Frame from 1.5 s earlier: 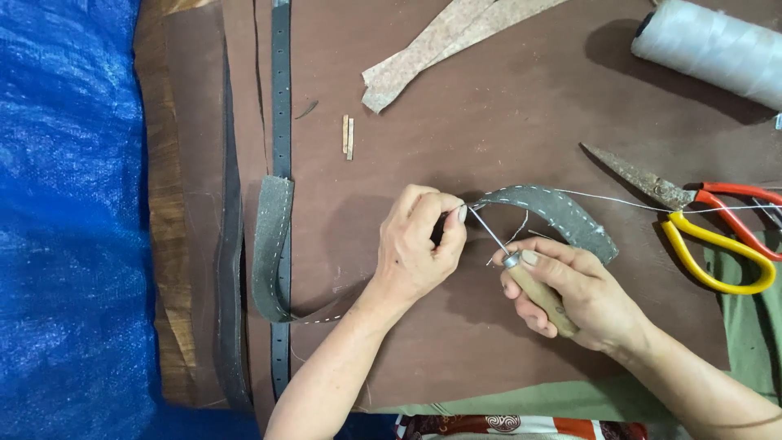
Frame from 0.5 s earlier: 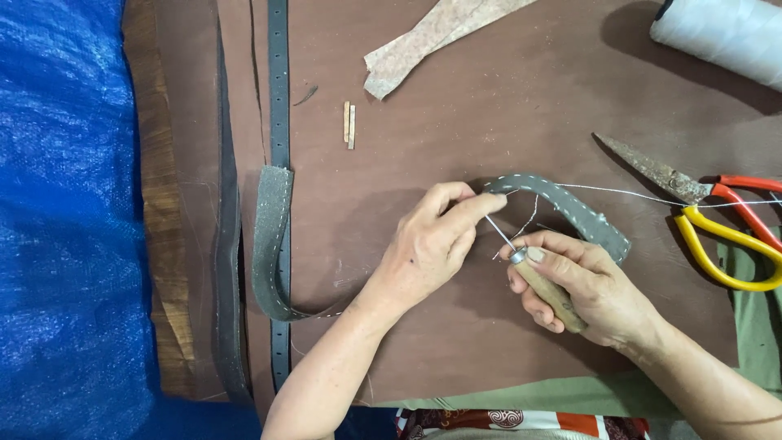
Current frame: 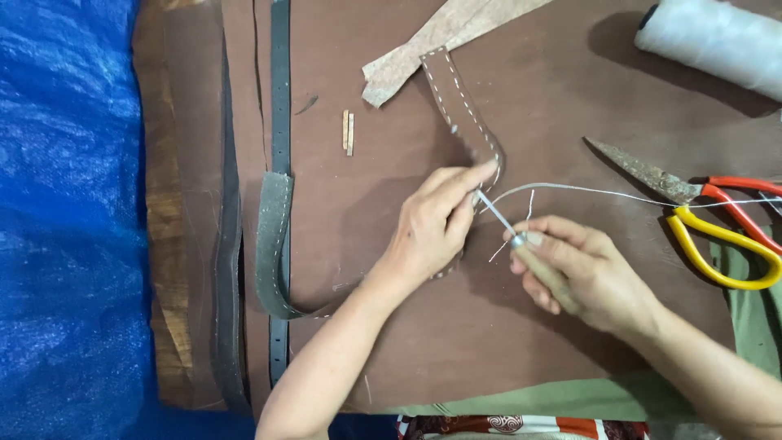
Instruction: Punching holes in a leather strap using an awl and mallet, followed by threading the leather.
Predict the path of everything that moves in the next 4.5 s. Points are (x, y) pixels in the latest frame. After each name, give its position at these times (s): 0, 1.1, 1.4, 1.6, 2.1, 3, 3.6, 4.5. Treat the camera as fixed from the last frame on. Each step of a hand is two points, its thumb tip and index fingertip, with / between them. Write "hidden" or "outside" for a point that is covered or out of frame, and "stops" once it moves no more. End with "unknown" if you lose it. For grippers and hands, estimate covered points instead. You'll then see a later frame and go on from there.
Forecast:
stitched leather strap: (445, 269) (437, 242) (442, 244) (444, 247) (443, 252) stops
wooden-handled awl: (524, 251) (534, 217) (530, 219) (529, 214) (528, 213) (513, 222) (525, 225) (527, 224)
left hand: (468, 194)/(495, 166) (476, 169)/(479, 159) (474, 171)/(480, 162) (472, 168)/(476, 162) (476, 164)/(476, 165) (485, 155)/(482, 160) (478, 151)/(481, 158) (469, 169)/(469, 176)
right hand: (538, 236)/(514, 232) (540, 211)/(518, 184) (533, 216)/(513, 189) (530, 229)/(515, 190) (529, 228)/(518, 190) (510, 236)/(500, 205) (522, 234)/(511, 209) (528, 232)/(517, 207)

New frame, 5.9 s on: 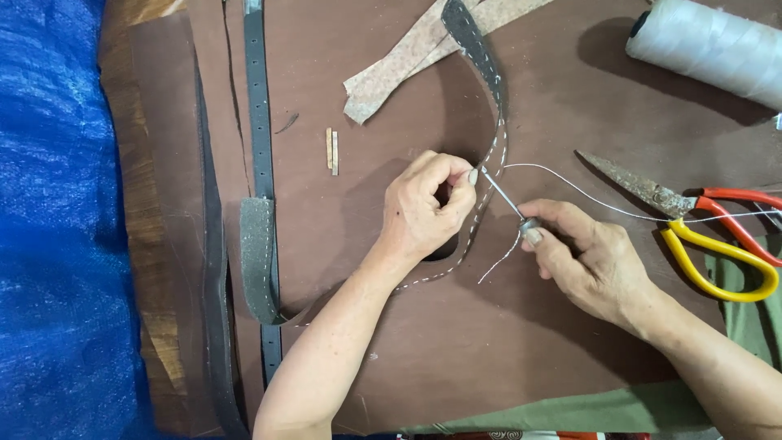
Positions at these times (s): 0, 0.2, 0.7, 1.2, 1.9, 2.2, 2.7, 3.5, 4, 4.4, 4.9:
stitched leather strap: (440, 266) (440, 267) (439, 267) (439, 268) (437, 267) (431, 274) (431, 280) stops
wooden-handled awl: (530, 227) (534, 226) (545, 223) (543, 223) (597, 214) (546, 176) (541, 172) (538, 182) (535, 192) (572, 169) (536, 192)
long white thread: (608, 205) (608, 205) (608, 205) (608, 205) (608, 205) (637, 226) (641, 233) (637, 229) (640, 230) (656, 234) (635, 228)
left hand: (459, 184)/(465, 180) (459, 186)/(465, 181) (459, 184)/(463, 181) (459, 186)/(465, 181) (458, 183)/(462, 181) (469, 180)/(475, 184) (477, 196)/(480, 192) (474, 192)/(478, 190) (474, 190)/(476, 191) (477, 194)/(476, 193) (482, 203)/(481, 199)
right hand: (536, 243)/(523, 214) (535, 240)/(526, 209) (544, 241)/(535, 206) (535, 241)/(531, 207) (549, 230)/(561, 197) (505, 189)/(509, 173) (499, 184)/(502, 182) (497, 193)/(502, 195) (495, 191)/(502, 172) (527, 180)/(527, 171) (515, 191)/(514, 182)

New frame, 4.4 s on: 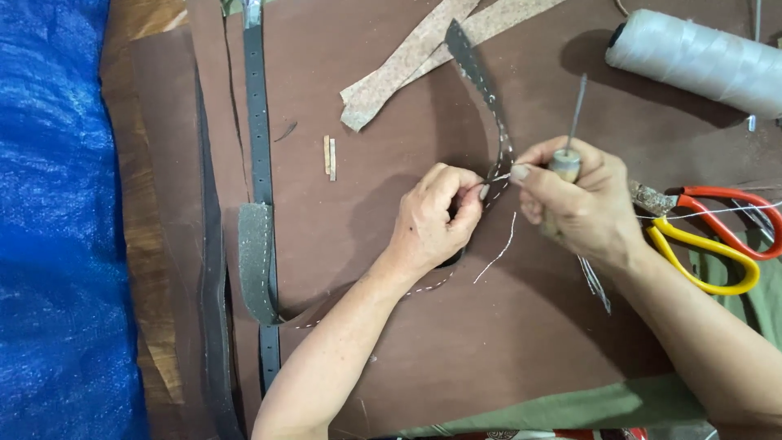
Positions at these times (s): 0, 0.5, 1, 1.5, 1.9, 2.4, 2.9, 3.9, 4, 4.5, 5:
wooden-handled awl: (565, 163) (531, 186) (590, 154) (543, 181) (586, 157) (551, 186) (575, 169) (543, 182) (555, 175) (571, 161) (579, 162)
long white thread: (645, 218) (625, 214) (669, 216) (632, 213) (670, 217) (639, 216) (676, 219) (632, 213) (640, 216) (671, 216) (671, 218)
left hand: (476, 190)/(476, 188) (482, 198)/(481, 193) (476, 192)/(477, 190) (482, 188)/(483, 185) (478, 193)/(476, 192) (481, 195)/(480, 191) (477, 194)/(478, 188) (486, 191)/(486, 191) (485, 193)/(485, 192) (478, 197)/(496, 173) (477, 187)/(479, 164)
right hand: (523, 175)/(523, 167) (511, 187)/(511, 178) (544, 161)/(544, 148) (509, 183)/(512, 176) (539, 163)/(534, 149) (514, 195)/(508, 171) (536, 197)/(522, 148) (506, 192)/(509, 180) (513, 190)/(515, 180) (526, 174)/(526, 169) (534, 170)/(533, 159)

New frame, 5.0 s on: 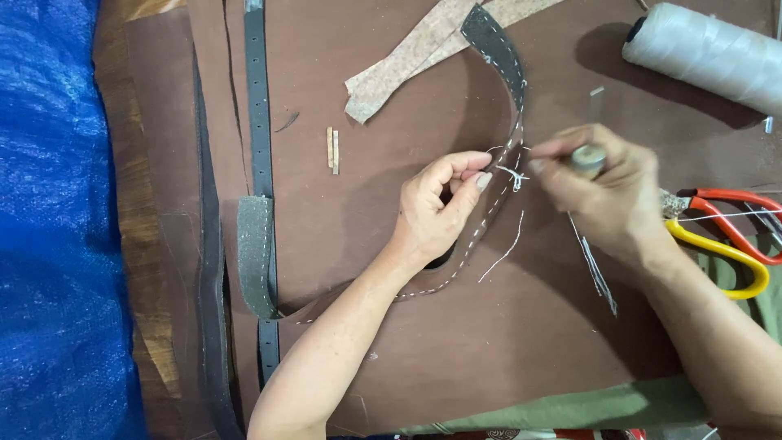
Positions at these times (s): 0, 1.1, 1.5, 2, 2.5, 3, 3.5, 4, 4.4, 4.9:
stitched leather strap: (442, 277) (443, 281) (448, 283) (447, 285) (444, 290) (442, 288) (445, 290) stops
wooden-handled awl: (589, 160) (552, 179) (547, 185) (549, 181) (545, 185) (554, 181) (548, 190) (550, 191) (571, 187) (545, 193)
long white thread: (682, 220) (636, 214) (637, 214) (638, 215) (639, 218) (644, 219) (635, 216) (638, 216) (647, 220) (646, 221)
left hand: (482, 184)/(485, 160) (490, 187)/(492, 176) (492, 185)/(501, 169) (484, 183)/(498, 175) (483, 189)/(493, 181) (488, 191)/(498, 180) (483, 194)/(498, 185) (481, 189)/(489, 184) (477, 187)/(485, 180) (476, 182)/(481, 176)
right hand: (541, 168)/(541, 156) (517, 186)/(512, 169) (514, 196)/(505, 179) (508, 198)/(508, 185) (506, 201)/(513, 190) (507, 192)/(516, 187) (507, 202)/(512, 192) (510, 205)/(506, 194) (523, 199)/(520, 191) (507, 216)/(504, 197)

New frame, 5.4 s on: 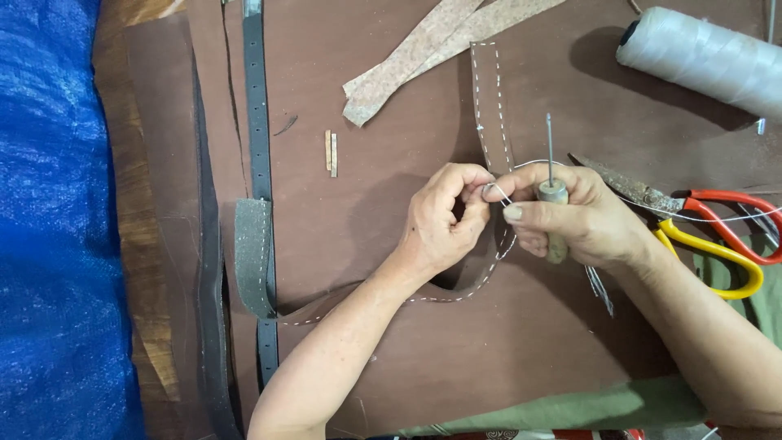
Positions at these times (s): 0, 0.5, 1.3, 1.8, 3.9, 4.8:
stitched leather strap: (446, 293) (444, 291) (438, 270) (441, 275) (433, 273) (430, 281)
wooden-handled awl: (553, 193) (564, 187) (558, 204) (623, 205) hidden (557, 178)
long white thread: (640, 204) (658, 217) (594, 165) (619, 169) (666, 215) (694, 244)
left hand: (483, 187)/(489, 185) (483, 195)/(483, 181) (458, 175)/(456, 161) (465, 185)/(466, 170) (461, 178)/(462, 171) (469, 181)/(474, 173)
right hand: (511, 215)/(500, 202) (528, 210)/(506, 177) (524, 232)/(486, 179) (565, 229)/(553, 219) (751, 169)/(744, 132) (535, 196)/(538, 181)

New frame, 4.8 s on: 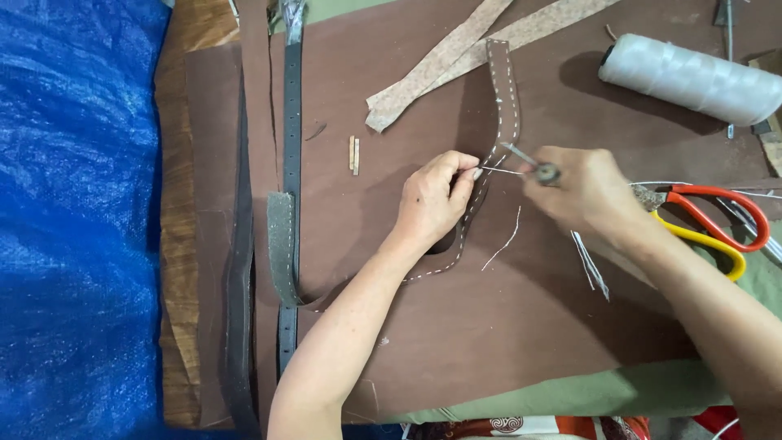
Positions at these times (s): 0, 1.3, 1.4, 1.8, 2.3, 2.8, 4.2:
stitched leather strap: (440, 262) (452, 268) (453, 269) (463, 259) (464, 262) (475, 265) (532, 253)
wooden-handled awl: (546, 174) (778, 171) (641, 175) (557, 213) (565, 227) hidden hidden
long white thread: (641, 183) (635, 174) (621, 159) stops
left hand: (473, 174)/(477, 167) (479, 196)/(493, 175) (478, 198)/(496, 173) (483, 201)/(482, 181) (477, 200)/(481, 189) (491, 208)/(495, 199) (536, 222)/(542, 217)
right hand: (529, 188)/(531, 177) (730, 176)/(719, 186) (612, 188)/(616, 183) (551, 220)/(530, 189) (562, 239)/(540, 220) (541, 231)/(521, 214) (600, 222)/(575, 209)

